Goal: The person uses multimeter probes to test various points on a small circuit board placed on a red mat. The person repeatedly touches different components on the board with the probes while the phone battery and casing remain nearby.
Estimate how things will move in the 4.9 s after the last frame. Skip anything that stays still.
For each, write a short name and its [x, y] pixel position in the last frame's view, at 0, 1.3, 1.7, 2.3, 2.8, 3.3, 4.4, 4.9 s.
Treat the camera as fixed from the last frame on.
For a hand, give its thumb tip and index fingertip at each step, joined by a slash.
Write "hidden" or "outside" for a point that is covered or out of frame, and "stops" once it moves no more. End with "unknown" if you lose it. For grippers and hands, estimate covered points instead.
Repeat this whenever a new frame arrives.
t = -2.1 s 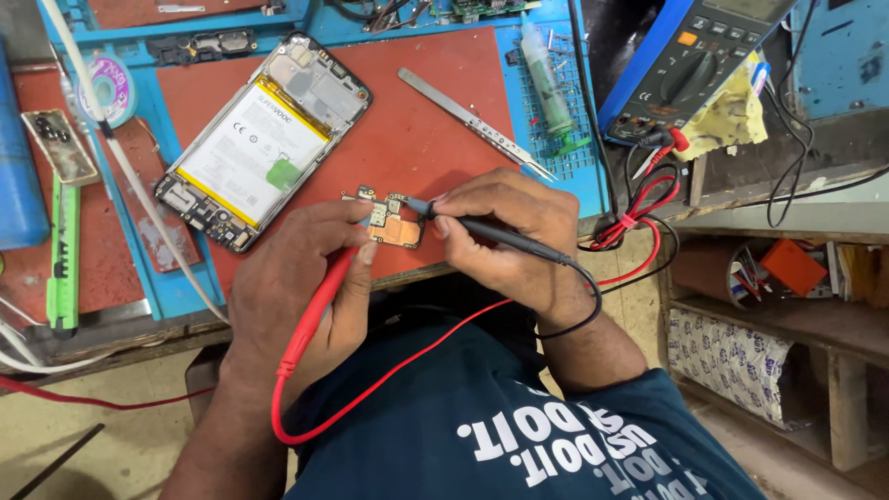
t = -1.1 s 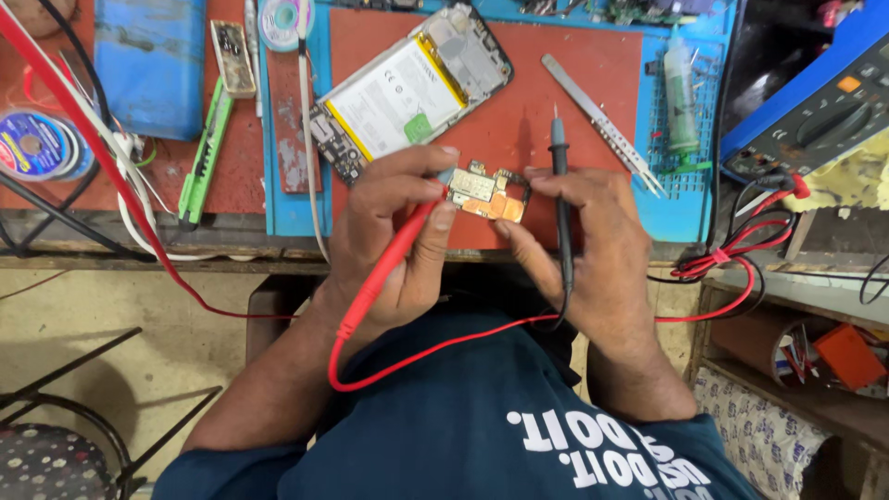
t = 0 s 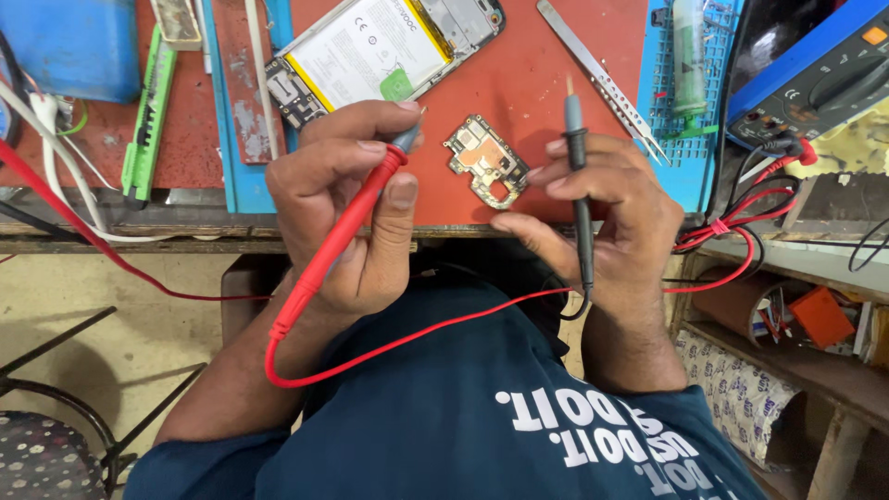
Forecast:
red multimeter probe: [343, 229] [350, 229] [421, 226] [432, 216] [435, 210] [436, 210] [432, 196] [426, 196]
black multimeter probe: [579, 194] [529, 134] [582, 120] [641, 202] [638, 186] [590, 190] [596, 206] [592, 203]
small circuit board with copper patch: [486, 161] [487, 141] [506, 120] [508, 107] [508, 107] [516, 111] [518, 120] [518, 120]
left hand: [411, 180]/[373, 152] [430, 173]/[401, 147] [472, 174]/[461, 161] [483, 166]/[474, 149] [482, 164]/[473, 147] [487, 172]/[479, 148] [494, 161]/[477, 147] [500, 153]/[491, 129]
right hand: [504, 215]/[567, 180] [483, 181]/[516, 107] [530, 150]/[571, 105] [592, 172]/[615, 155] [570, 164]/[583, 146] [555, 157]/[575, 116] [534, 169]/[551, 156] [536, 170]/[554, 151]

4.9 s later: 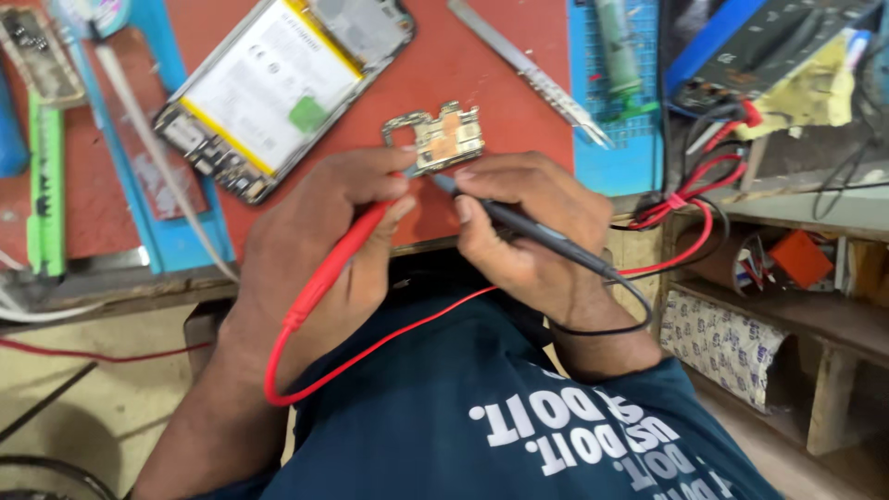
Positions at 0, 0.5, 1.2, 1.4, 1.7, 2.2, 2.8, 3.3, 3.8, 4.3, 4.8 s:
red multimeter probe: [340, 256] [348, 246] [338, 234] [341, 237] stops

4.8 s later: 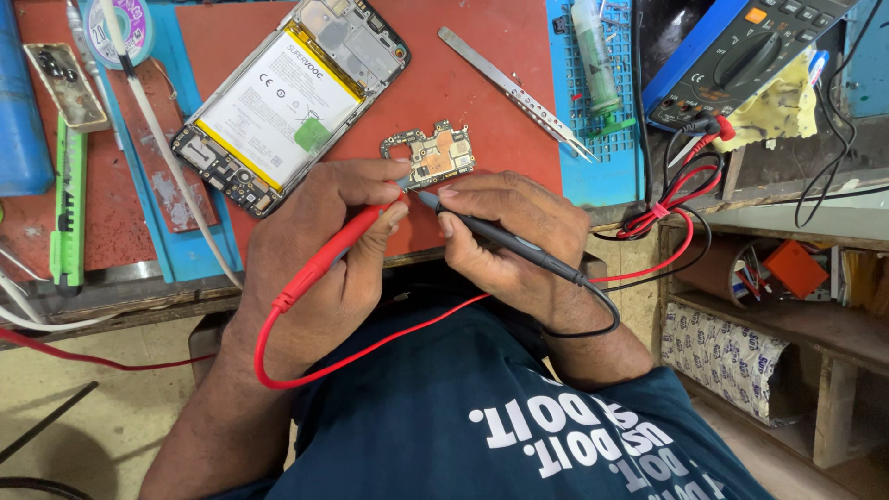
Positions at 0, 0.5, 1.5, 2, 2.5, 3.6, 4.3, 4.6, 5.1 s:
left hand: [404, 206]/[382, 191] [382, 209]/[369, 195] [402, 204]/[387, 186] [404, 203]/[386, 184] [399, 202]/[380, 187] [402, 201]/[387, 183] [402, 204]/[391, 180] [393, 206]/[377, 187] [399, 199]/[387, 181]

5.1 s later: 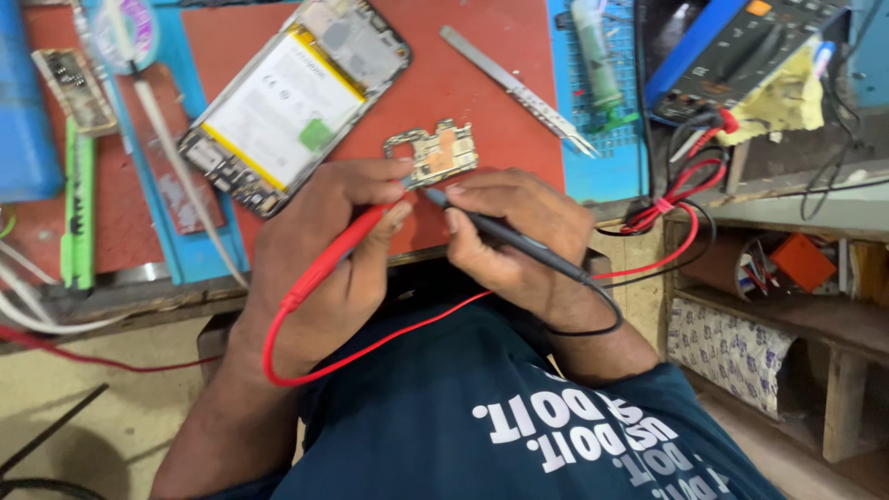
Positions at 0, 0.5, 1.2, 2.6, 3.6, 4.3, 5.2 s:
black multimeter probe: [506, 235] [510, 235] [510, 235] [506, 235] [525, 176] [508, 186] [513, 202]
left hand: [402, 203]/[390, 186] [412, 200]/[397, 183] [401, 201]/[390, 181] [416, 204]/[401, 186] [385, 220]/[369, 203] [385, 229]/[363, 222] [416, 201]/[398, 186]
right hand: [448, 210]/[463, 193] [454, 209]/[467, 194] [451, 210]/[465, 193] [450, 210]/[464, 193] [462, 179]/[465, 184] [440, 182]/[455, 189] [456, 194]/[468, 186]

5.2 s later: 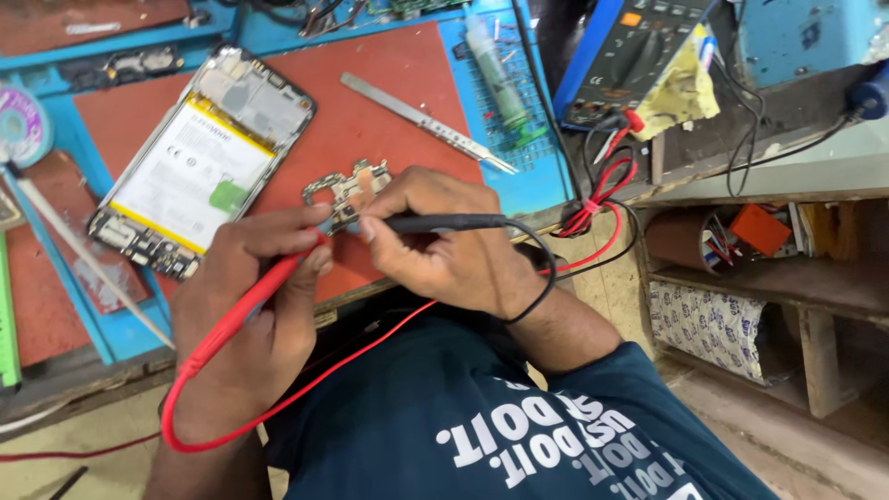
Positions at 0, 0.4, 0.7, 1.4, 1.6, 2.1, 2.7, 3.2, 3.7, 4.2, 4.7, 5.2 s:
red multimeter probe: [253, 299] [251, 297] [256, 298] [263, 297] [252, 291] [259, 287] [256, 288] [261, 285] [259, 284] [256, 294] [260, 272] [264, 279]
black multimeter probe: [425, 224] [423, 222] [427, 217] [432, 215] [430, 210] [434, 211] [429, 210] [432, 209] [437, 209] [431, 215] [427, 263] [412, 275]
left hand: [324, 237]/[302, 227] [315, 255]/[298, 245] [298, 261]/[280, 257] [306, 259]/[290, 252] [323, 238]/[301, 230] [329, 234]/[307, 223] [314, 244]/[295, 234] [307, 253]/[290, 239] [335, 233]/[310, 223] [326, 226]/[305, 218] [308, 233]/[286, 228] [306, 231]/[291, 223]
right hand: [367, 224]/[378, 214] [359, 220]/[370, 217] [363, 222]/[380, 226] [362, 215]/[376, 214] [363, 208]/[377, 205] [374, 211]/[387, 207] [359, 208]/[373, 205] [362, 207]/[375, 207] [380, 208]/[394, 205] [376, 215]/[386, 211] [377, 241]/[380, 222] [368, 244]/[368, 228]

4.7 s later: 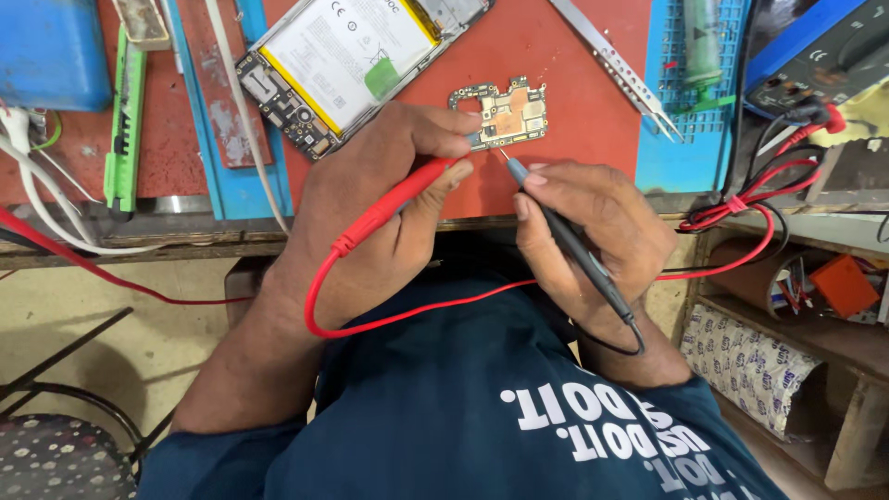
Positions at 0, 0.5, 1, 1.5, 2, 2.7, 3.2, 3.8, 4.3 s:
black multimeter probe: [571, 242] [546, 248] [547, 246] [550, 238] [597, 222] [608, 159] [605, 162] [605, 167] [609, 169]
left hand: [461, 168]/[443, 157] [459, 166]/[448, 152] [460, 163]/[450, 152] [480, 167]/[468, 144] [457, 169]/[446, 145] [463, 171]/[441, 159] [460, 174]/[444, 155] [469, 172]/[459, 150] [489, 171]/[465, 150]
right hand: [517, 198]/[535, 179] [503, 198]/[516, 182] [500, 196]/[516, 180] [508, 194]/[525, 177] [539, 197]/[558, 177] [537, 156]/[539, 138] [535, 159]/[534, 140] [541, 166]/[544, 147] [551, 169]/[550, 141]

